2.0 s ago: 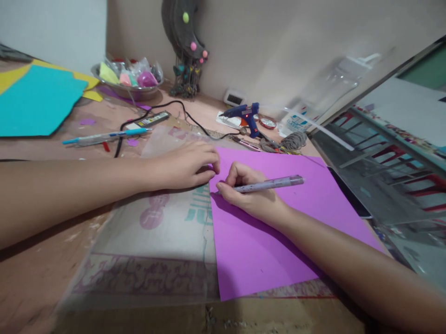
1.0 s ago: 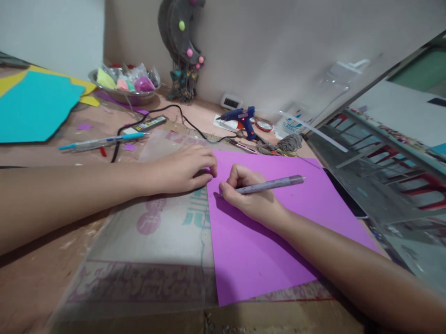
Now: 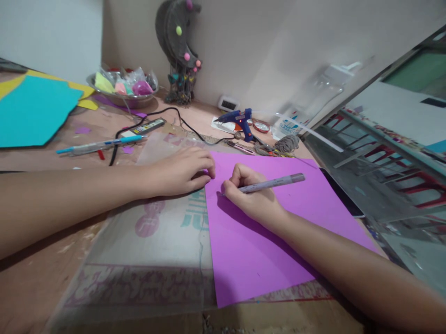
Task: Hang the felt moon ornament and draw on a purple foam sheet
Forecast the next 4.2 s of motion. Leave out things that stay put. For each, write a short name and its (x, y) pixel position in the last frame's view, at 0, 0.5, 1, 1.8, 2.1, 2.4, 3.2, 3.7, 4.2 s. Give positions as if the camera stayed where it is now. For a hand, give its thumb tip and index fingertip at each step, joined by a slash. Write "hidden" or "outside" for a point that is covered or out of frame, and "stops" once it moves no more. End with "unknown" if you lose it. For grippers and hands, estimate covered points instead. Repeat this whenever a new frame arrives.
lilac mechanical pencil: (265, 185) (266, 183) (265, 183) (269, 180) (268, 178) (272, 176) (272, 170) (289, 163) (277, 145)
left hand: (209, 177)/(211, 179) (209, 177)/(211, 179) (209, 177)/(211, 179) (208, 177)/(211, 178) (208, 177)/(211, 179) (208, 177)/(211, 179) (209, 177)/(211, 179) (207, 168)/(207, 171) (204, 163)/(208, 161)
right hand: (221, 184)/(237, 188) (224, 183)/(239, 188) (223, 183)/(239, 187) (229, 179)/(243, 185) (231, 180)/(244, 184) (233, 177)/(247, 182) (238, 171)/(251, 176) (250, 152)/(251, 157) (251, 135)/(244, 145)

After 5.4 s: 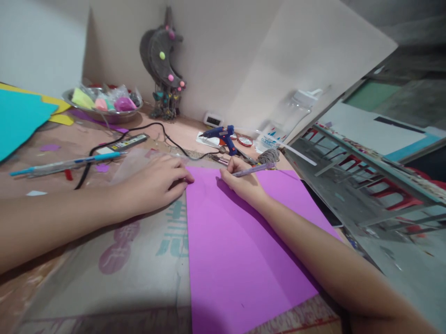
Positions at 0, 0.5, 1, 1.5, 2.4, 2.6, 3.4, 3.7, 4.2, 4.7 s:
lilac mechanical pencil: (249, 172) (250, 170) (251, 173) (252, 177) (253, 181) (255, 180) (253, 183) (253, 186) (252, 188) (262, 180)
right hand: (222, 171)/(232, 174) (223, 173)/(233, 175) (223, 174)/(234, 177) (224, 174)/(234, 179) (220, 181)/(234, 184) (221, 181)/(234, 184) (220, 184)/(233, 187) (219, 187)/(233, 190) (217, 189)/(231, 191) (228, 169)/(233, 173)

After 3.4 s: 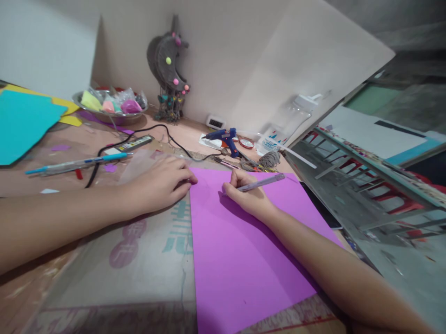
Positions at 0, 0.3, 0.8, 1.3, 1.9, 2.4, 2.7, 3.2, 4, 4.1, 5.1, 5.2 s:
lilac mechanical pencil: (255, 185) (255, 188) (254, 189) (264, 182) (226, 157) (233, 148) (249, 159) (230, 196) (270, 172) (259, 181) (254, 194) (254, 193)
small gray eraser: hidden hidden hidden hidden hidden hidden hidden (220, 200) (226, 170) stops
left hand: (191, 183)/(195, 184) (190, 183)/(194, 185) (190, 183)/(194, 184) (190, 182)/(195, 184) (196, 191)/(201, 189) stops
right hand: (223, 185)/(236, 188) (221, 188)/(235, 191) (219, 190)/(234, 193) (230, 171)/(236, 174) (230, 155)/(224, 148) (228, 152)/(231, 146) (235, 167)/(234, 167) (224, 196)/(221, 197) (249, 158)/(236, 180) (236, 167)/(233, 190) (215, 197)/(232, 199) (215, 196)/(232, 199)

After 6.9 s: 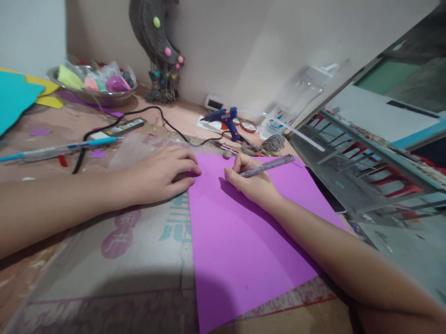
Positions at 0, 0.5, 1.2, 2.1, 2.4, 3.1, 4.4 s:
right hand: (224, 169)/(239, 174) (225, 163)/(240, 169) (224, 165)/(239, 170) (224, 167)/(238, 172) (221, 173)/(237, 177) (223, 155)/(233, 162) (227, 157)/(238, 165)

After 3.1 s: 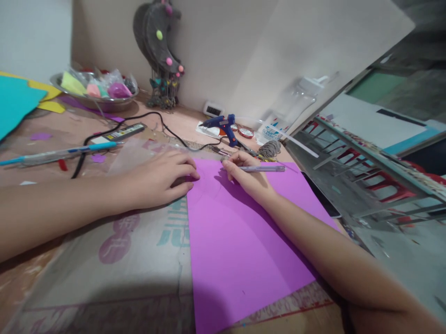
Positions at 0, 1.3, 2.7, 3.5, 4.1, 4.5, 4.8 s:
lilac mechanical pencil: (254, 169) (256, 167) (260, 172) (238, 177) (245, 198) (245, 186) (254, 193)
purple foam sheet: (255, 235) (255, 235) (255, 235) (261, 233) (261, 234) (265, 225) (261, 238)
small gray eraser: (224, 160) (224, 160) (225, 160) (229, 166) (223, 184) stops
left hand: (193, 183)/(197, 181) (194, 183)/(197, 182) (193, 182)/(198, 181) (191, 178)/(193, 159) (191, 178)/(194, 160) (191, 183)/(196, 164) (192, 190)/(203, 172)
right hand: (220, 160)/(230, 167) (225, 162)/(236, 171) (232, 153)/(231, 157) (229, 164)/(229, 160) (225, 185)/(222, 184) (222, 181)/(222, 180) (223, 186)/(224, 185)

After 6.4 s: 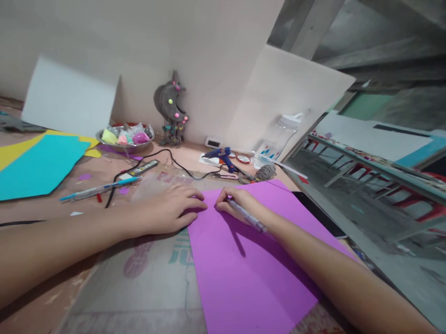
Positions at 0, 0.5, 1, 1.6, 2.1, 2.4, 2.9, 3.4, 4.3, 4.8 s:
lilac mechanical pencil: (245, 214) (250, 192) (243, 197) (252, 191) (247, 184) (246, 189) (242, 187) stops
left hand: (197, 212)/(207, 209) (219, 234)/(221, 208) (193, 211)/(192, 189) (197, 204)/(195, 187) (197, 203)/(195, 190) stops
right hand: (218, 204)/(218, 205) (225, 181)/(228, 183) (226, 186)/(227, 186) (234, 183)/(237, 186) (229, 173)/(218, 178) (221, 185)/(222, 188) (218, 189)/(227, 191) stops

